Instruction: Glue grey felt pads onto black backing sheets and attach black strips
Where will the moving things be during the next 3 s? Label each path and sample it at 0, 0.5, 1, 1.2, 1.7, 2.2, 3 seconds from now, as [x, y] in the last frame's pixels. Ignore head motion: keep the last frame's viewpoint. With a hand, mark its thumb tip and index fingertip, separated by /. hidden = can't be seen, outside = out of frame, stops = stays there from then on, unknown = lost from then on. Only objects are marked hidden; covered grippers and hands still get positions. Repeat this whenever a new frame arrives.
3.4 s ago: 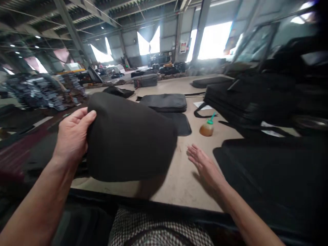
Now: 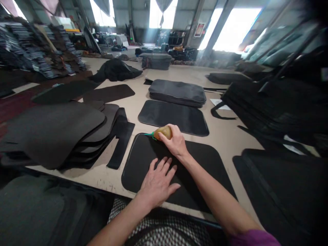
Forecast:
glue bottle with green nozzle: [163, 133] [230, 147] [274, 169] [290, 183] [311, 234] [218, 210] [162, 170]
left hand: [181, 185]/[177, 166] [178, 184]/[179, 168] [176, 184]/[178, 168] [176, 184]/[178, 168] [177, 185]/[177, 168] [159, 164]/[158, 155] [140, 155]/[146, 154]
right hand: [160, 133]/[164, 127] [228, 145]/[232, 141] [269, 164]/[268, 160] [285, 178]/[279, 172] [308, 225]/[290, 210] [214, 204]/[211, 191] [158, 170]/[162, 161]

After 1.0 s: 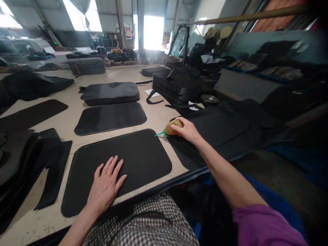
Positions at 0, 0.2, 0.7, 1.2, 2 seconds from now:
glue bottle with green nozzle: [173, 128] [179, 133] [189, 156] [141, 177] [90, 175]
left hand: [124, 176]/[123, 161] [124, 176]/[123, 161] [124, 176]/[123, 162] [91, 170]/[96, 160] [69, 173]/[85, 166]
right hand: [171, 126]/[173, 123] [177, 131]/[178, 128] [189, 152]/[187, 148] [141, 174]/[143, 165] [90, 176]/[96, 165]

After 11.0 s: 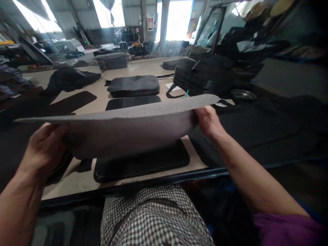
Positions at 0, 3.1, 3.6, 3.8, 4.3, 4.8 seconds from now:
grey felt pad: [131, 126] [138, 150] [137, 150] [137, 150] [143, 147] [141, 148]

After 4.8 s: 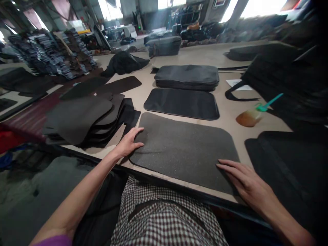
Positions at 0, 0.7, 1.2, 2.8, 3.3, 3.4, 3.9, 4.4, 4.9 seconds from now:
glue bottle with green nozzle: [249, 118] [249, 118] [249, 118] [249, 118] [249, 118] [249, 118] [250, 117] [219, 121] [179, 125]
grey felt pad: [184, 150] [183, 152] [182, 152] [184, 143] stops
left hand: [143, 143]/[145, 129] [140, 149]/[138, 132] [138, 150]/[138, 134] [157, 146]/[160, 132] unknown
right hand: [228, 175]/[218, 166] [228, 175]/[218, 166] [228, 175]/[218, 166] [230, 154]/[224, 143] [211, 145]/[214, 132] [210, 145]/[213, 131] [250, 118]/[271, 116] unknown

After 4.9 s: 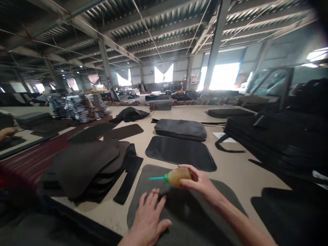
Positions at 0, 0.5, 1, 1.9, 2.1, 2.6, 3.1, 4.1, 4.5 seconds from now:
glue bottle with green nozzle: [179, 178] [155, 196] [155, 192] [163, 167] [163, 165] [178, 165] [213, 173] [244, 209] [162, 214]
left hand: [169, 221]/[166, 196] [176, 228]/[170, 202] [178, 233]/[170, 200] [175, 221]/[168, 194] [171, 208]/[164, 186] [170, 207]/[164, 187] [169, 209]/[164, 187] [157, 190]/[157, 183] [146, 211]/[153, 195]
right hand: [181, 179]/[178, 168] [154, 202]/[155, 186] [151, 196]/[151, 182] [159, 167]/[162, 161] [160, 166]/[163, 159] [173, 166]/[178, 159] [209, 173]/[212, 169] [243, 205]/[238, 197] [159, 216]/[163, 205]

